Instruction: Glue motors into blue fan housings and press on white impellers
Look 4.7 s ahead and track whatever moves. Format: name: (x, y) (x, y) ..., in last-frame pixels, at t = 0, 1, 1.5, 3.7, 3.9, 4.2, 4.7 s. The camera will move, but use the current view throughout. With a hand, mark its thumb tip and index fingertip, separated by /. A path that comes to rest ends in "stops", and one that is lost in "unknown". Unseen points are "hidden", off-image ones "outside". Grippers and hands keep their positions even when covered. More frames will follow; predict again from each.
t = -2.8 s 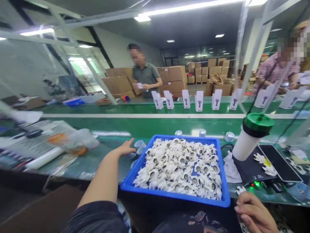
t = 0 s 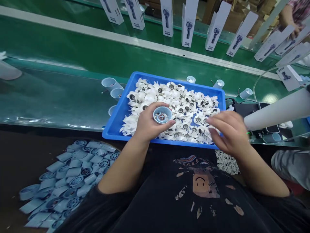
white glue dispenser with green cap: (286, 109) (286, 109) (286, 109) (286, 109) (286, 109) (293, 108) (299, 115)
light blue fan housing: (162, 116) (179, 135) (178, 143) (200, 84) stops
white impeller: hidden (195, 129) (186, 142) hidden hidden hidden hidden
light blue fan housing: hidden hidden (89, 114) (89, 114) (96, 111) (153, 112) (213, 152)
left hand: (177, 121)/(167, 107) (184, 144)/(184, 123) (188, 155)/(190, 131) (105, 111)/(95, 97) (102, 111)/(88, 95) (152, 122)/(143, 102) (219, 164)/(219, 146)
right hand: (201, 127)/(194, 124) (197, 133)/(191, 126) (188, 143)/(183, 140) unknown

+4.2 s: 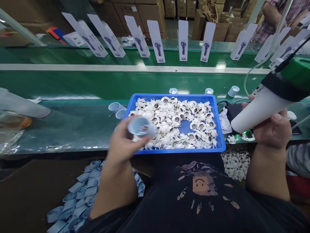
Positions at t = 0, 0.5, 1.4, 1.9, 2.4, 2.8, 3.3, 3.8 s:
white glue dispenser with green cap: (269, 102) (259, 110) (252, 112) (258, 113) (268, 111) stops
light blue fan housing: (141, 127) (206, 155) (208, 155) (202, 155) (161, 129) (159, 131) (155, 129) (176, 147)
left hand: (148, 135)/(139, 118) (215, 167)/(213, 149) (218, 163)/(213, 149) (208, 169)/(208, 143) (174, 132)/(165, 120) (176, 133)/(169, 121) (173, 130)/(164, 119) (188, 157)/(187, 135)
right hand: (273, 116)/(272, 98) (292, 114)/(228, 79) (279, 115)/(237, 92) (280, 121)/(249, 92) (203, 137)/(200, 126) (201, 138)/(196, 140) (197, 137)/(194, 136) (188, 146)/(184, 141)

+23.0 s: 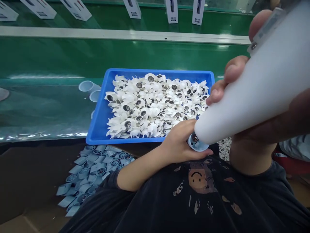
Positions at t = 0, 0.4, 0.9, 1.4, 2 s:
white glue dispenser with green cap: (262, 87) (253, 90) (260, 94) (281, 82) (281, 82)
light blue fan housing: (198, 141) (197, 143) (196, 144) (137, 116) (151, 111)
left hand: (215, 153)/(206, 135) (214, 155)/(205, 136) (205, 160)/(206, 125) (155, 122)/(142, 104) (166, 119)/(148, 101)

